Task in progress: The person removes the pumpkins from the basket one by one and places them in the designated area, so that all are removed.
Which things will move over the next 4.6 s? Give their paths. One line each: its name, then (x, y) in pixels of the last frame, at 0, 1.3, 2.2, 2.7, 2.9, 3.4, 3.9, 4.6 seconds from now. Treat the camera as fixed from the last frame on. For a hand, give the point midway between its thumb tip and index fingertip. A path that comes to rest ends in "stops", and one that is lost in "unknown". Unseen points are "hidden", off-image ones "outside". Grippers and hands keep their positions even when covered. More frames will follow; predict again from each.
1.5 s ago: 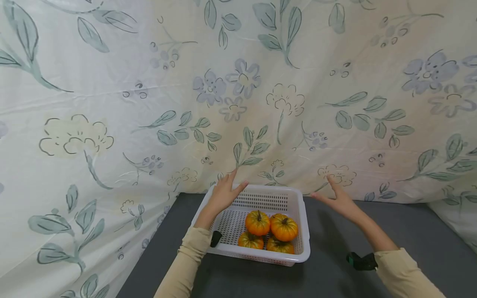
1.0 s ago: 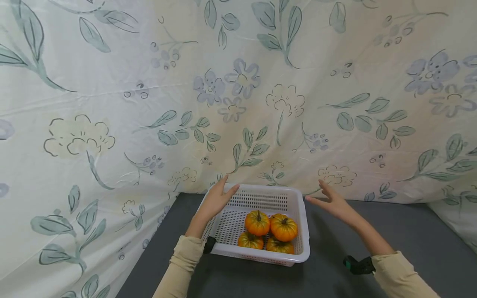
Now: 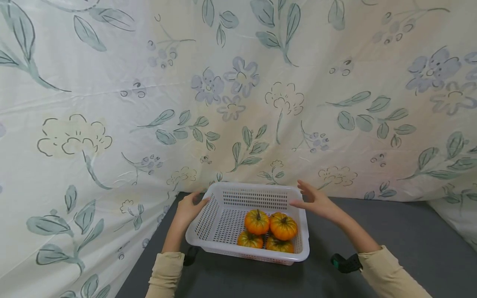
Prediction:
left hand: (203, 197) (192, 215) stops
right hand: (297, 191) (272, 199) (262, 208) (261, 211) (260, 212) (258, 214) stops

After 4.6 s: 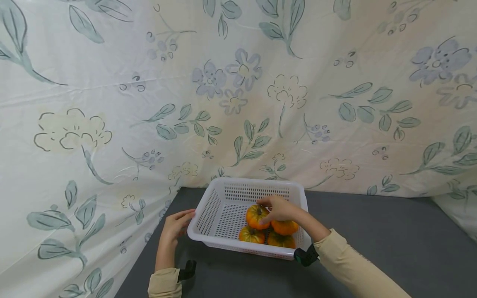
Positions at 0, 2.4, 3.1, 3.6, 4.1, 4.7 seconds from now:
small orange pumpkin: (258, 218) (256, 215) (255, 213) (258, 207) (264, 200) (272, 195)
right hand: (260, 214) (259, 213) (259, 209) (262, 204) (268, 198) (276, 193)

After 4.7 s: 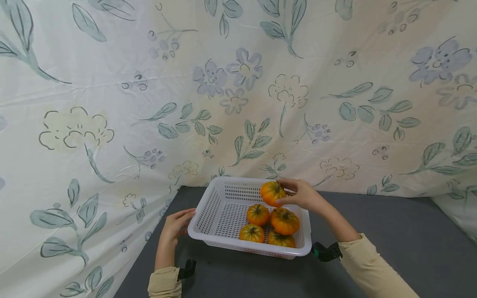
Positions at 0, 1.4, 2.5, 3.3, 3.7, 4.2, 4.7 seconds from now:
small orange pumpkin: (273, 194) (302, 187) (322, 197) (331, 208) (334, 212) stops
right hand: (277, 191) (308, 185) (328, 195) (338, 207) (342, 210) stops

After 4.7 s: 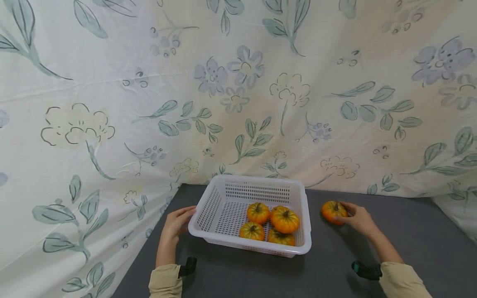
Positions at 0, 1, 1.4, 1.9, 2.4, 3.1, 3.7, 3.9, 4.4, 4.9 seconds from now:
right hand: (340, 211) (332, 197) (320, 192) (307, 191) (293, 197) (284, 213) (283, 218) (282, 218) (281, 217) (283, 212)

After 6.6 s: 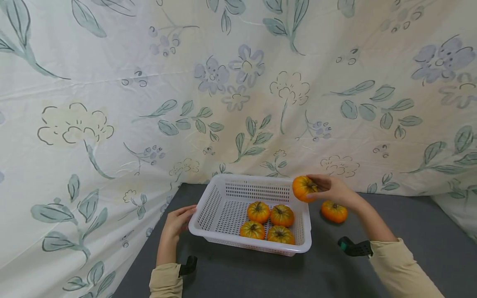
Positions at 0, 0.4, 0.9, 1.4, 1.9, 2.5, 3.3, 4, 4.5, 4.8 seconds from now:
small orange pumpkin: (305, 189) (315, 186) (329, 186) (342, 190) (352, 197) (358, 206) (362, 213) stops
right hand: (309, 185) (319, 183) (333, 182) (347, 186) (359, 193) (366, 203) (369, 209) (367, 208) (368, 205) (364, 199)

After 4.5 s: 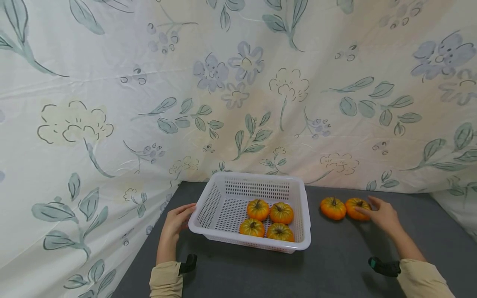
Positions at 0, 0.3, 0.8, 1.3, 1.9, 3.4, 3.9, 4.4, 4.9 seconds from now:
right hand: (367, 202) (363, 197) (349, 186) (334, 181) (319, 178) (289, 184) (282, 190) (279, 197) (278, 204)

